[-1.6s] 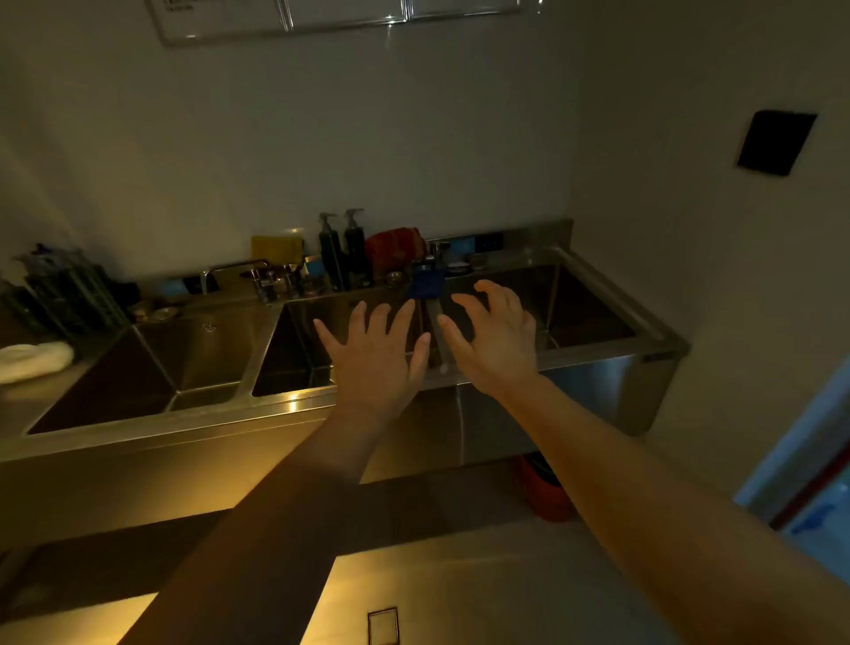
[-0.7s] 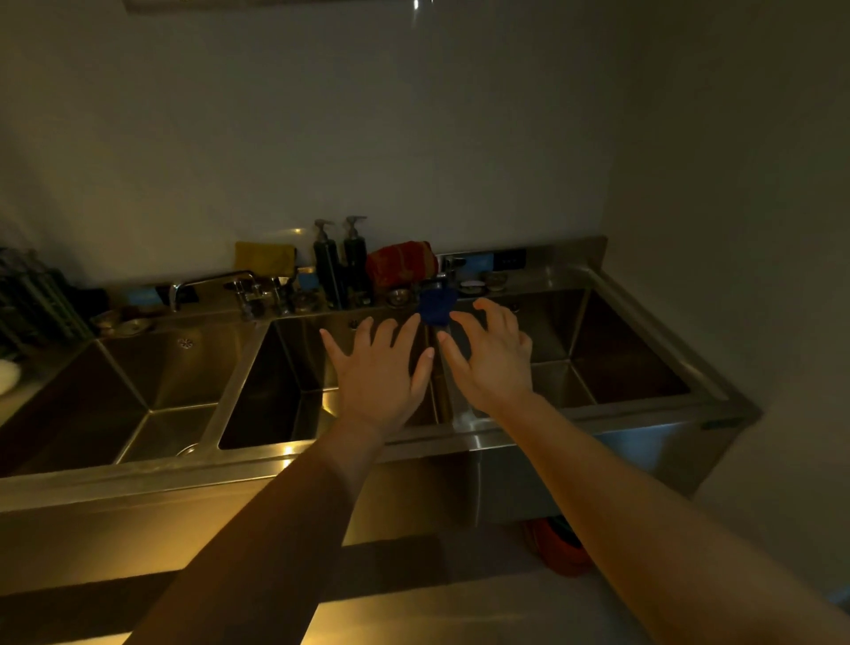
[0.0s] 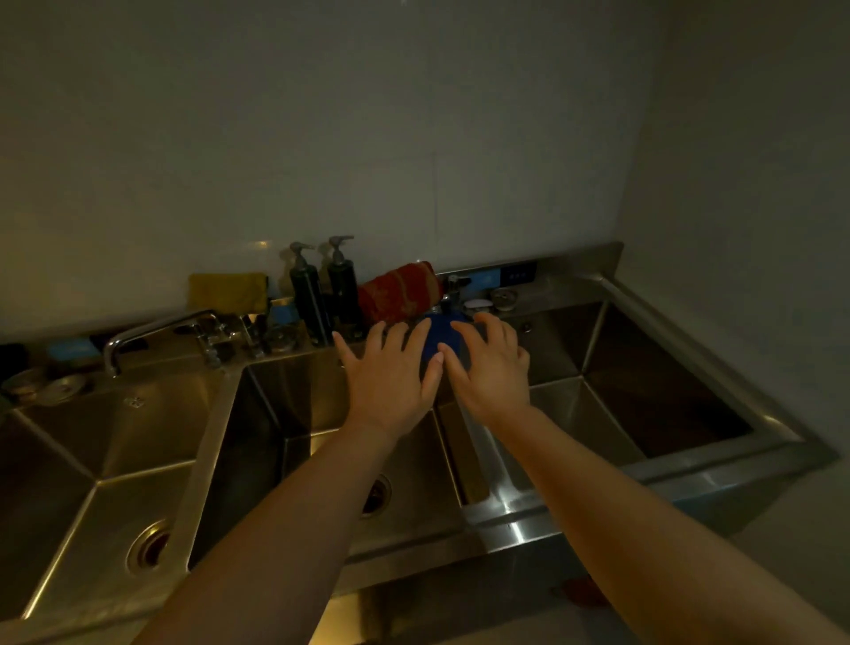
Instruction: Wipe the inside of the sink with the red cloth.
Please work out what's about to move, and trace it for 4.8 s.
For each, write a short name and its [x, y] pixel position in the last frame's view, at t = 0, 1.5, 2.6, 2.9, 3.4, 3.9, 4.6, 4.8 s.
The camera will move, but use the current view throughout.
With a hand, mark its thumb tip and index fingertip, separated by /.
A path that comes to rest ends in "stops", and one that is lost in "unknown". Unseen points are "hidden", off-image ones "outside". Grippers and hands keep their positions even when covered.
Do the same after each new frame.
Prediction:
red cloth: [400, 293] [406, 283] [337, 347] [287, 476] [307, 456] [337, 484] [344, 491] [347, 483]
left hand: [437, 349]/[422, 317] [383, 314]/[389, 295] [307, 363]/[314, 335] [270, 413]/[287, 393] [284, 433]/[299, 414] [309, 468]/[316, 452] [314, 484]/[324, 453] [319, 495]/[324, 459]
right hand: [445, 345]/[457, 319] [402, 327]/[408, 292] [340, 359]/[335, 338] [309, 415]/[299, 406] [322, 434]/[320, 430] [335, 465]/[333, 462] [355, 472]/[352, 458] [352, 487]/[350, 469]

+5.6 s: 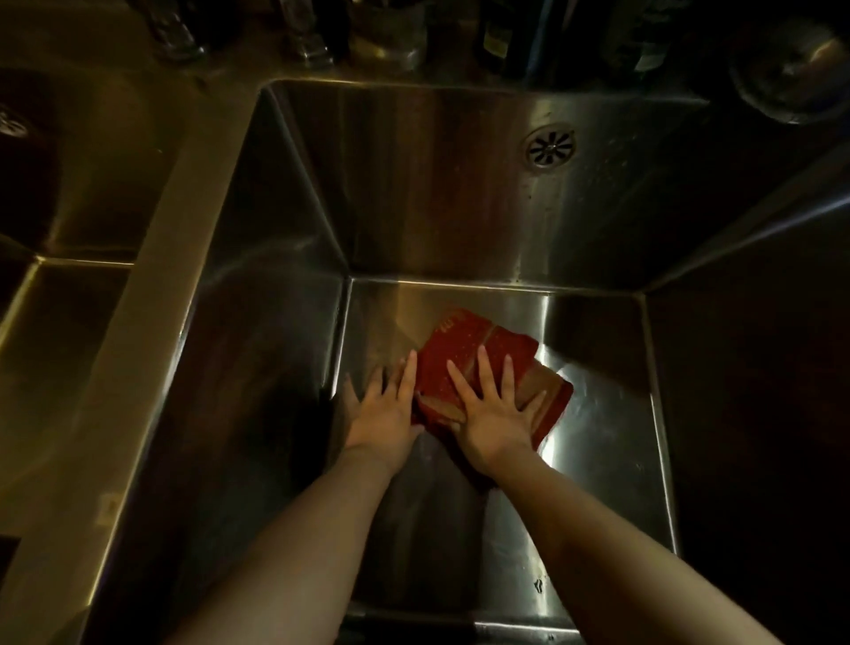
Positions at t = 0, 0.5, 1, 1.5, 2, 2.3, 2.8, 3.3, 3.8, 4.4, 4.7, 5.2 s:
red cloth: [486, 379] [488, 368] [497, 371] [515, 372] [519, 351] [526, 350] [554, 346] [571, 355] [580, 348] [559, 370] [524, 343] [502, 371]
left hand: [427, 415]/[409, 343] [430, 445]/[405, 367] [429, 450]/[407, 368] [436, 414]/[430, 340] [446, 416]/[432, 338] [457, 415]/[450, 336] [464, 403]/[461, 337] [461, 403]/[460, 339] [463, 402]/[461, 339] [439, 426]/[443, 373] [432, 420]/[409, 350] [428, 426]/[405, 366]
right hand: [435, 417]/[452, 360] [463, 408]/[467, 361] [477, 409]/[478, 360] [439, 377]/[483, 331] [455, 361]/[478, 314] [473, 363]/[485, 317] [505, 361]/[516, 313] [519, 366]/[535, 321] [529, 356]/[552, 309] [526, 376]/[537, 343] [485, 349]/[491, 316] [461, 385]/[462, 348]

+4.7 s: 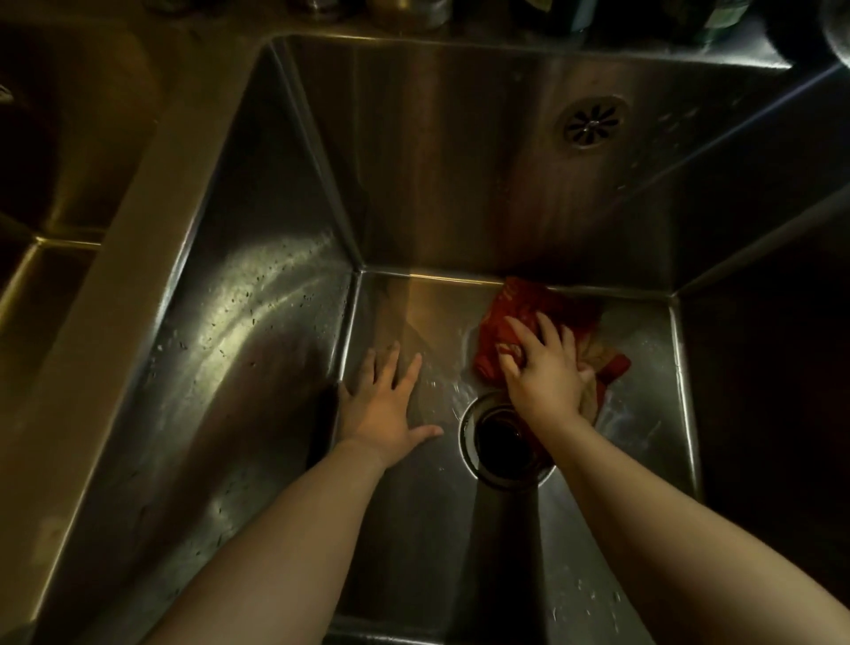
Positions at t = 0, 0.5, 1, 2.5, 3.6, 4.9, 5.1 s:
red cloth: [545, 346] [520, 375] [513, 449] [563, 471] [626, 432] [619, 408] [617, 397]
left hand: [442, 425]/[420, 349] [438, 431]/[415, 366] [436, 465]/[414, 390] [437, 453]/[436, 396] [492, 416]/[501, 367] stops
right hand: [502, 351]/[509, 315] [474, 389]/[477, 349] [487, 504]/[472, 453] [514, 518]/[507, 439] [568, 433]/[595, 377] [553, 406]/[591, 358] [561, 384]/[592, 344]

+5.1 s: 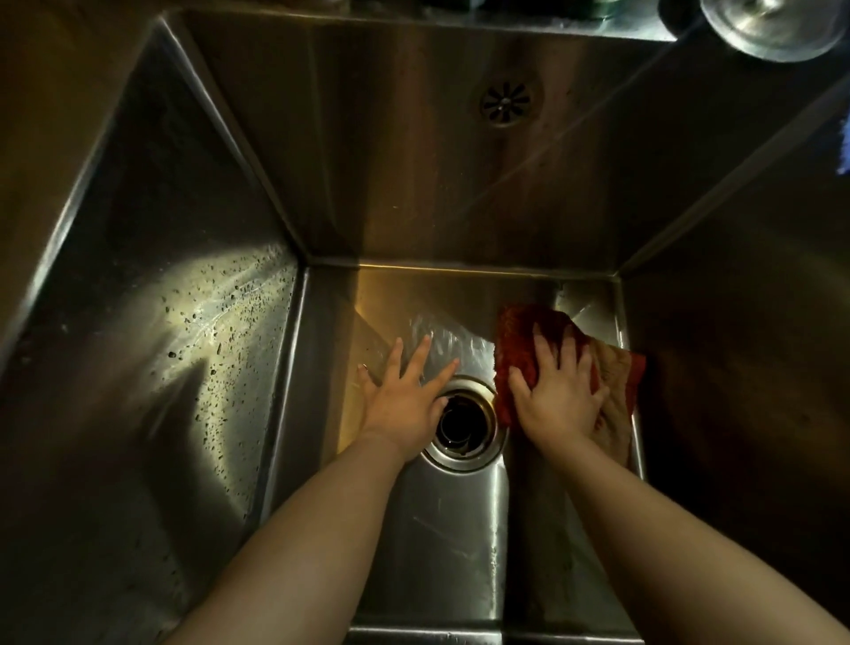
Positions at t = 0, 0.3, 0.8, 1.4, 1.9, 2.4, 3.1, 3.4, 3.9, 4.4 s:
red cloth: [564, 375] [570, 341] [569, 337] [534, 385] [454, 381] [457, 387] [447, 368] [423, 332] [413, 326] [390, 352]
left hand: [446, 394]/[457, 354] [450, 377]/[464, 340] [438, 384]/[453, 344] [399, 423]/[412, 374] [368, 392]/[349, 339] [492, 398]/[485, 337] [455, 371]/[473, 330] [432, 330]/[444, 288] [443, 337]/[437, 292] [419, 361]/[410, 305]
right hand: [511, 365]/[539, 325] [522, 330]/[551, 295] [526, 327]/[548, 290] [492, 364]/[503, 331] [402, 368]/[420, 329] [533, 387]/[538, 353] [525, 384]/[533, 353] [509, 380]/[513, 350] [479, 365]/[487, 328] [478, 368]/[486, 334]

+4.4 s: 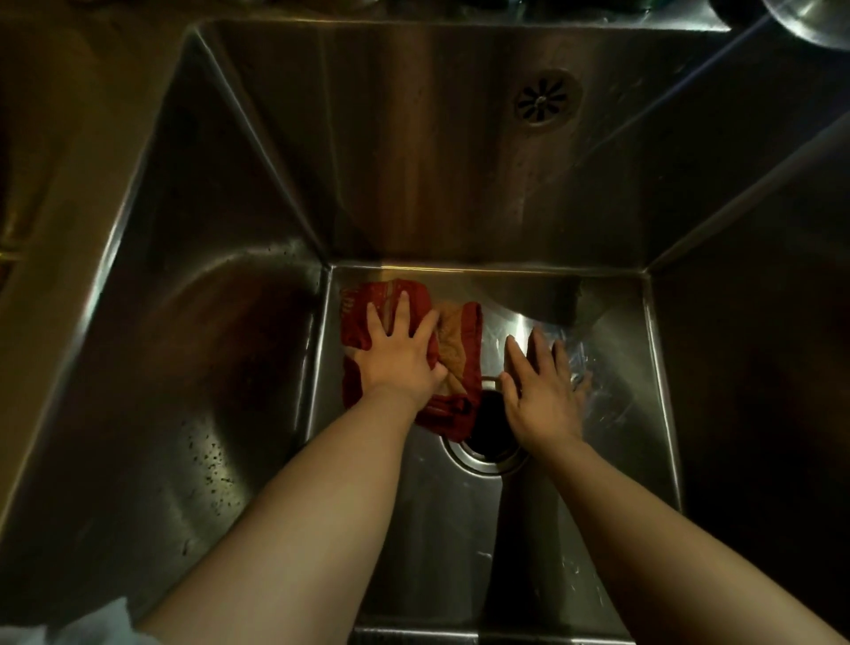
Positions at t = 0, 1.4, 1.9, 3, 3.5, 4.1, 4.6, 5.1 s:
red cloth: [414, 354] [390, 455] [393, 443] [437, 381] [486, 366] [479, 359] [482, 379] [538, 445]
left hand: [443, 362]/[434, 306] [399, 502]/[409, 445] [410, 465]/[432, 408] [466, 388]/[465, 345] [524, 380]/[511, 320] [432, 376]/[425, 324] [409, 411]/[423, 363] [418, 432]/[413, 376]
right hand: [504, 369]/[510, 334] [515, 430]/[525, 382] [515, 430]/[525, 383] [554, 407]/[565, 367] [582, 380]/[594, 343] [431, 397]/[452, 325] [468, 419]/[459, 367] [532, 499]/[516, 428]

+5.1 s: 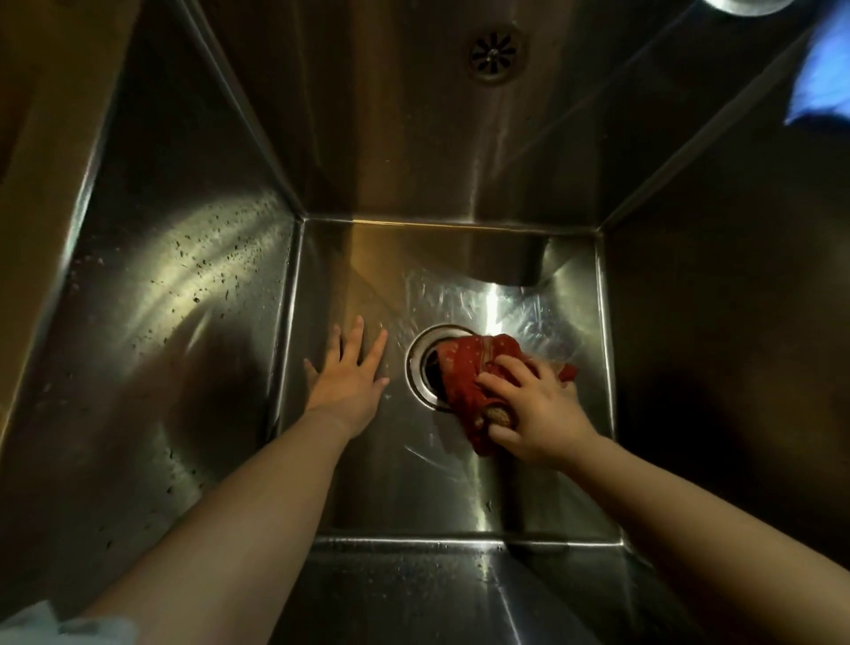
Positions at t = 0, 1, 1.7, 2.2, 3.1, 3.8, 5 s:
red cloth: [494, 383] [493, 483] [541, 408] [542, 467] [538, 420] [475, 336] [409, 282]
left hand: [387, 375]/[383, 324] [405, 389]/[385, 332] [404, 390]/[386, 331] [404, 389]/[386, 331] [404, 389]/[386, 332] [402, 347]/[387, 296] [424, 293]/[425, 248]
right hand: [486, 429]/[475, 370] [506, 538]/[459, 509] [532, 466]/[501, 396] [548, 536]/[502, 477] [524, 472]/[508, 394] [499, 313]/[503, 282] [501, 331]/[522, 295]

